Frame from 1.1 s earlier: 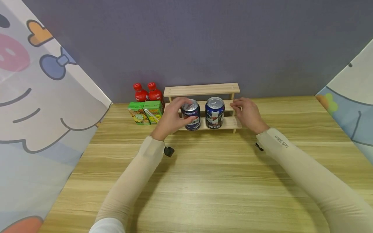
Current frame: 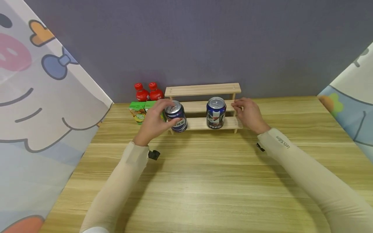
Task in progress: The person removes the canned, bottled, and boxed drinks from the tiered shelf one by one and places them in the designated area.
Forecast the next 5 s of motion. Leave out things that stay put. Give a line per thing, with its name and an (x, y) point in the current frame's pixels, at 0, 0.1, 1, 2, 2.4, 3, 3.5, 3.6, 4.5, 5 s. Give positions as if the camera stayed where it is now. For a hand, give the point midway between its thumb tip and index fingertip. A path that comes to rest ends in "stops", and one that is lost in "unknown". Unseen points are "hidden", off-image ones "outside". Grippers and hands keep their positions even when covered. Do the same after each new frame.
blue Pepsi can with round logo: (177, 117) (174, 117) (151, 123) (138, 127) (138, 125) stops
left hand: (176, 113) (173, 113) (148, 118) (134, 123) (134, 121) (135, 120) (136, 118) (137, 118) (161, 114) (186, 112)

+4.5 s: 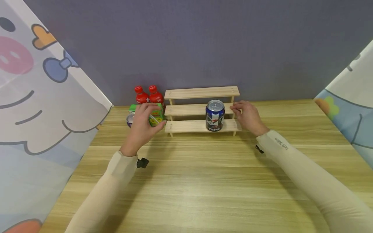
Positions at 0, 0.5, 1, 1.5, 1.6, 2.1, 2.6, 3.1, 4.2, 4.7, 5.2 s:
blue Pepsi can with silver graphic: (214, 116) (214, 116) (214, 116) (215, 116) (215, 116) (215, 116) (215, 116) (209, 115) (169, 116) (155, 118) (154, 121)
left hand: (161, 116) (186, 114) (211, 111) (218, 110) (219, 109) (219, 110) (219, 111) (212, 109) (169, 112) (154, 114) (152, 117)

